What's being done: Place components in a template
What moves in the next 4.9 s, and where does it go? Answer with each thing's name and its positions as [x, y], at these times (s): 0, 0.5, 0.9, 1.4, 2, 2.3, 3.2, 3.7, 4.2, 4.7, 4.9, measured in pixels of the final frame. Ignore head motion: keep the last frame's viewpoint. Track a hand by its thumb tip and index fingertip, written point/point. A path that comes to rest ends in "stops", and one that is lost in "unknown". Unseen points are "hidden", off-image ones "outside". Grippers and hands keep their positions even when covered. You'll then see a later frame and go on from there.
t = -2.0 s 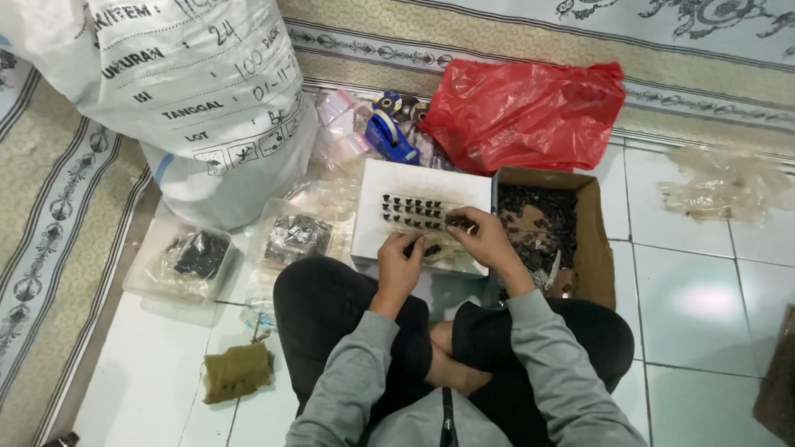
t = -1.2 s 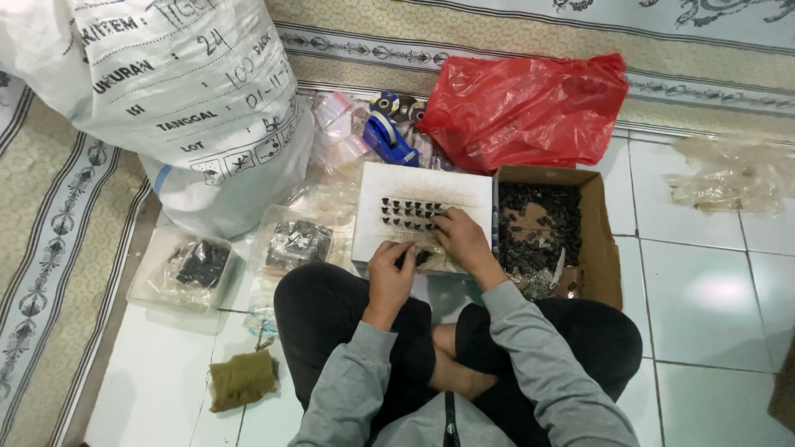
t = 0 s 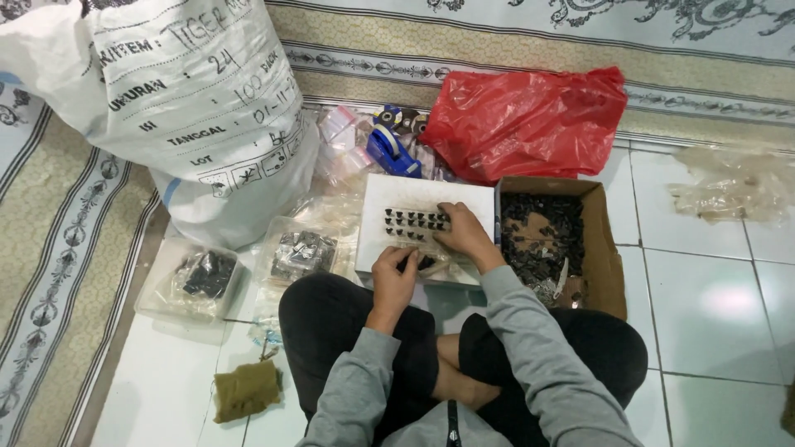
right hand: [440, 235]/[440, 205] [438, 244]/[433, 230] [434, 249]/[430, 239] [432, 227]/[427, 213] [426, 256]/[420, 242] [426, 241]/[423, 219] [423, 239]/[423, 226] [419, 262]/[412, 246] [432, 257]/[426, 244] [433, 233]/[434, 218] [420, 224]/[412, 206]

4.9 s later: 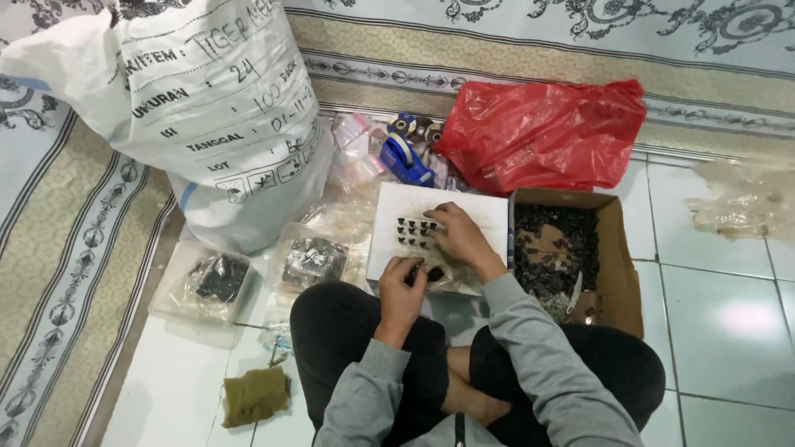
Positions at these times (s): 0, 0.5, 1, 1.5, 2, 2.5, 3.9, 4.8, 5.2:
small clear plastic bag: [437, 273] [434, 271] [428, 273] [424, 274] [422, 269] [420, 268] [407, 270] stops
left hand: [420, 267]/[423, 260] [418, 264]/[421, 257] [417, 264]/[417, 257] [408, 267]/[410, 260] [408, 261]/[410, 255] [406, 259]/[407, 254] [400, 262]/[401, 258] [394, 266]/[395, 261] [393, 260]/[393, 256]
right hand: [432, 233]/[425, 214] [433, 223]/[428, 214] [426, 270]/[418, 257] [418, 249]/[413, 236] [422, 253]/[419, 244] [429, 238]/[423, 222] [411, 267]/[407, 260] [404, 242]/[401, 228] [413, 251]/[409, 238]

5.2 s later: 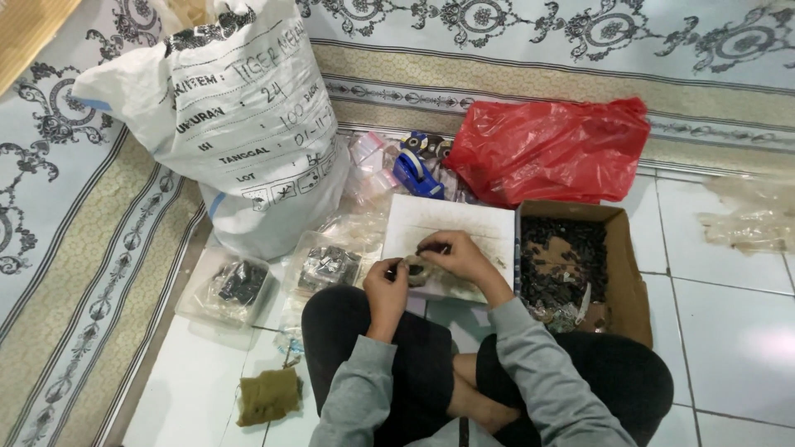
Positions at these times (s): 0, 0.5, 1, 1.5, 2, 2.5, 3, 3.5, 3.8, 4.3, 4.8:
small clear plastic bag: [417, 269] [433, 267] [463, 272] [472, 272] [473, 271] [474, 249] [468, 242] [477, 247] [474, 252] [479, 244] [470, 264]
left hand: [401, 265]/[401, 261] [427, 263]/[419, 254] [468, 262]/[459, 250] [471, 249]/[468, 245] [467, 261]/[460, 254] [462, 237]/[465, 227] [457, 269]/[457, 259] [460, 224]/[471, 218] [469, 243]/[473, 230] [466, 209]/[468, 214] [479, 324]/[470, 297]
right hand: [419, 255]/[416, 244] [439, 257]/[440, 248] [465, 263]/[471, 245] [477, 275]/[482, 258] [479, 254]/[483, 244] [486, 225]/[484, 214] [481, 267]/[480, 260] [491, 228]/[491, 221] [478, 238]/[481, 234] [492, 209]/[497, 204] [482, 307]/[483, 294]

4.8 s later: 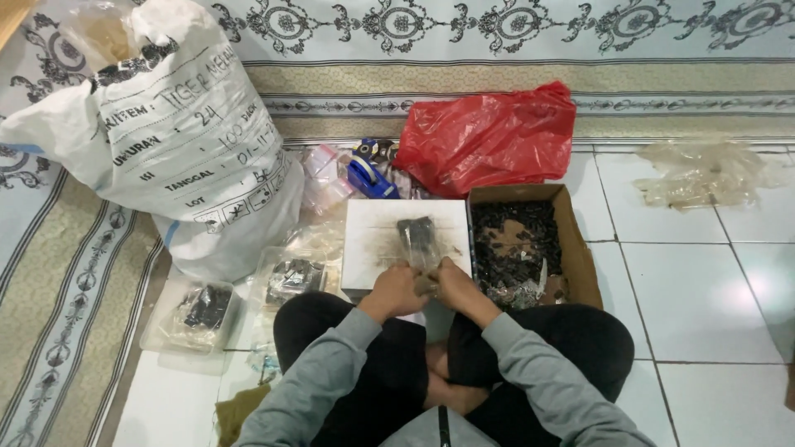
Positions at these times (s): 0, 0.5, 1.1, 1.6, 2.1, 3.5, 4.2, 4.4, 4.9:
left hand: [431, 298]/[423, 276] [413, 229]/[404, 218] [411, 219]/[398, 196] [424, 281]/[417, 254] [416, 297]/[419, 283] [402, 209]/[413, 210] [410, 281]/[411, 274] [415, 254]/[419, 253] [409, 237]/[411, 241]
right hand: [435, 284]/[435, 272] [445, 291]/[432, 283] [443, 279]/[432, 272] [444, 280]/[440, 272] [442, 295]/[428, 280] [427, 202]/[427, 207] [435, 271]/[441, 277] [440, 252]/[440, 253] [437, 232]/[436, 235]

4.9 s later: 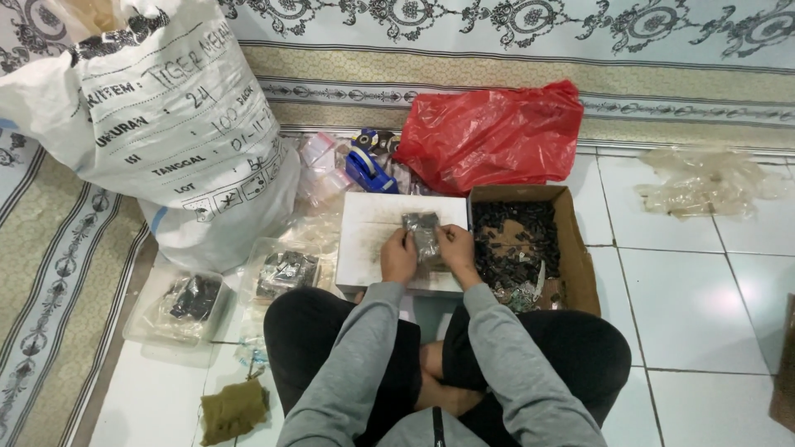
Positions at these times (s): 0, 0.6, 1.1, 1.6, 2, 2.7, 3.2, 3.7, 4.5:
small clear plastic bag: [422, 237] [420, 228] [414, 225] [405, 219] [405, 216] [407, 217] [407, 217] [405, 217] [416, 219]
left hand: [411, 233]/[412, 236] [435, 259]/[429, 231] [445, 264]/[431, 233] [437, 263]/[425, 229] [436, 262]/[425, 227] [435, 263]/[426, 230] [440, 258]/[428, 229] [431, 264]/[427, 228] [449, 257]/[431, 228]
right hand: [438, 227]/[436, 230] [433, 227]/[439, 228] [422, 191]/[428, 188] [376, 172]/[382, 170] [383, 175]/[386, 175] [383, 174]/[385, 174] [384, 174]/[385, 177] [389, 183]/[392, 181] [431, 218]/[435, 216]

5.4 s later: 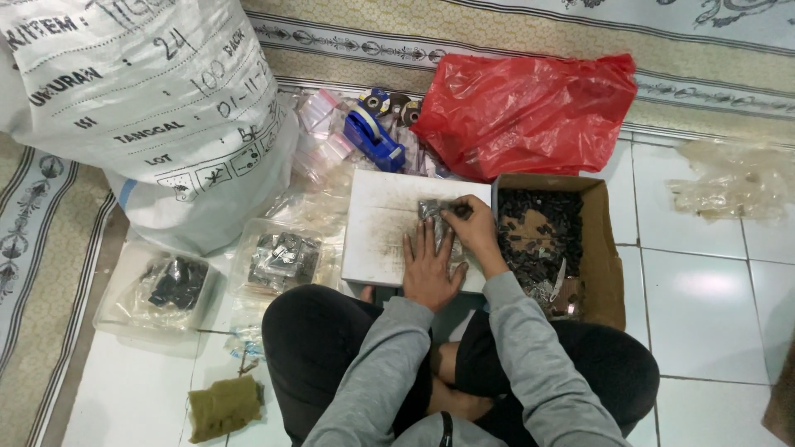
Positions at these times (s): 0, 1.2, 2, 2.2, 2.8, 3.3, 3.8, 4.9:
small clear plastic bag: [439, 217] [451, 257] [445, 254] [446, 246] [442, 243] [397, 246] [183, 279] [163, 314]
left hand: [468, 265]/[451, 230] [457, 246]/[439, 241] [426, 263]/[408, 222] [446, 281]/[447, 245] [419, 242]/[412, 234] [400, 244]/[388, 233] [179, 282]/[173, 278] [393, 269]/[382, 242]
right hand: [443, 212]/[453, 203] [458, 244]/[460, 245] [475, 258]/[480, 231] [454, 275]/[448, 240] [462, 230]/[466, 222] [415, 227]/[415, 212] [200, 256]/[210, 232] [405, 314]/[411, 277]

